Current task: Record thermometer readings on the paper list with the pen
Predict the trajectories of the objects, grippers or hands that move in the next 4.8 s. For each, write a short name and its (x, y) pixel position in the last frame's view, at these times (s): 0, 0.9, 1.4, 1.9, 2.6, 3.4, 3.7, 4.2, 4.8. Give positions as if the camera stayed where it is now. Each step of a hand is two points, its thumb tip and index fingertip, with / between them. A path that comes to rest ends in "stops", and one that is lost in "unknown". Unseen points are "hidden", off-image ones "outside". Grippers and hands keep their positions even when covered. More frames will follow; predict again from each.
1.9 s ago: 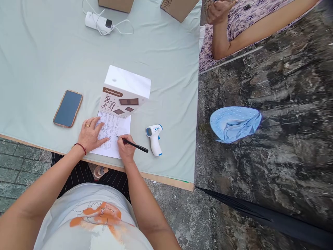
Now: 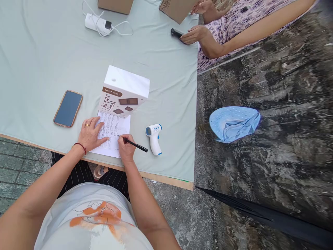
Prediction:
black pen: (134, 144) (137, 147) (131, 143) (138, 135) stops
white and blue infrared thermometer: (154, 138) (154, 138) (154, 138) (150, 130) (125, 113) (117, 118) (124, 118) (158, 136) (149, 131)
white Super Meal box: (124, 92) (124, 92) (124, 92) (121, 86) (114, 85) (113, 88) (114, 88) (115, 85) (119, 91)
left hand: (108, 137)/(104, 125) (108, 138)/(104, 125) (106, 114)/(95, 95) (103, 100)/(99, 89) (97, 102)/(97, 98) (96, 104)/(97, 100) (96, 103)/(96, 100) (97, 101)/(97, 99) (101, 106)/(97, 94)
right hand: (121, 137)/(120, 139) (126, 136)/(124, 136) (135, 136)/(127, 127) (142, 133)/(149, 130) (116, 117)/(112, 117) (111, 120)/(109, 116) (114, 121)/(111, 120) (133, 140)/(128, 134) (142, 135)/(147, 132)

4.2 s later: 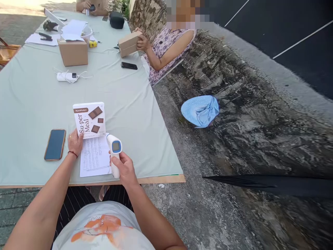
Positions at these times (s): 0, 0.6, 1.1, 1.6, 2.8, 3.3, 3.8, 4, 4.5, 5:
black pen: (114, 153) (114, 153) (115, 160) (116, 163) (114, 161) (115, 161) (116, 161) stops
white and blue infrared thermometer: (115, 152) (129, 145) (131, 150) stops
white Super Meal box: (89, 120) (94, 123) (97, 125) (100, 124) stops
left hand: (82, 133)/(83, 131) (85, 136)/(82, 127) (89, 142)/(85, 133) (101, 159)/(88, 145) stops
right hand: (111, 158)/(109, 153) (129, 149)/(132, 145) (119, 153)/(116, 147) (115, 158)/(112, 154) (109, 160)/(109, 161) stops

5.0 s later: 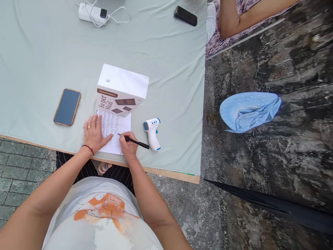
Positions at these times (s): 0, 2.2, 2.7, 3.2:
white and blue infrared thermometer: (152, 132) (126, 92) (126, 90) (125, 88)
white Super Meal box: (122, 90) (112, 86) (110, 86) (112, 82)
right hand: (123, 136)/(122, 138) (122, 93)/(118, 97) unknown

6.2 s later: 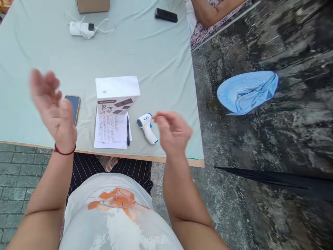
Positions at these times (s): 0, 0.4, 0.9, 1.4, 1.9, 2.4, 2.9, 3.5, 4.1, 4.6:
black pen: (128, 131) (127, 131) (133, 140) (135, 140) (131, 138) stops
left hand: (76, 107)/(63, 85) (103, 123)/(91, 109) (113, 144)/(113, 136) (115, 146)/(118, 139) stops
right hand: (158, 120)/(153, 116) (126, 129)/(128, 127) (130, 136)/(130, 129) (123, 134)/(123, 135) stops

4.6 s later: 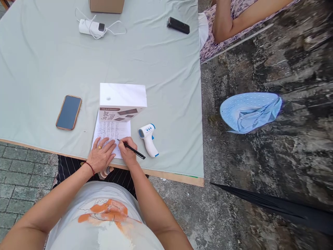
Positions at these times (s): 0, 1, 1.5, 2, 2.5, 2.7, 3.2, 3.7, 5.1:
black pen: (132, 149) (132, 154) (129, 146) (141, 139) (141, 139) (141, 139) (141, 139) (141, 139) (133, 147)
white and blue infrared thermometer: (148, 139) (148, 139) (148, 139) (137, 127) (116, 119) (116, 120) (116, 121) (145, 133) (151, 138)
white Super Meal box: (122, 102) (122, 102) (122, 102) (110, 89) (109, 92) (109, 93) (109, 93) (111, 90) (121, 100)
left hand: (114, 154)/(117, 146) (113, 153)/(116, 147) (103, 122)/(94, 101) (95, 107)/(95, 103) (95, 108)/(97, 104) (96, 109)/(97, 104) (96, 109)/(97, 105) (95, 107)/(96, 103) (110, 138)/(98, 122)
right hand: (122, 141)/(122, 144) (127, 140)/(125, 138) (132, 137)/(128, 128) (132, 129)/(130, 130) (112, 121)/(112, 124) (112, 121)/(112, 125) (111, 123)/(112, 126) (139, 134)/(138, 135) (130, 142)/(131, 134)

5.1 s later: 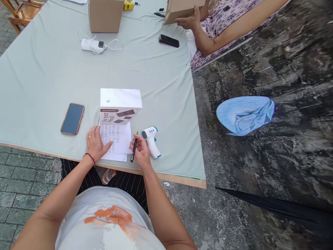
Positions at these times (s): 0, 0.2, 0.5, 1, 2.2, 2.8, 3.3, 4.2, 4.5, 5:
black pen: (134, 147) (135, 154) (135, 145) (133, 147) (132, 147) (134, 147) (134, 147) (134, 147) (134, 147) (132, 145)
right hand: (131, 145)/(132, 137) (128, 144)/(124, 141) (121, 146)/(121, 145) (121, 146)/(121, 147) (122, 146)/(121, 147) (123, 146)/(122, 147) (123, 146)/(122, 147) (123, 146)/(122, 147) (123, 145)/(122, 146) (129, 138)/(123, 131)

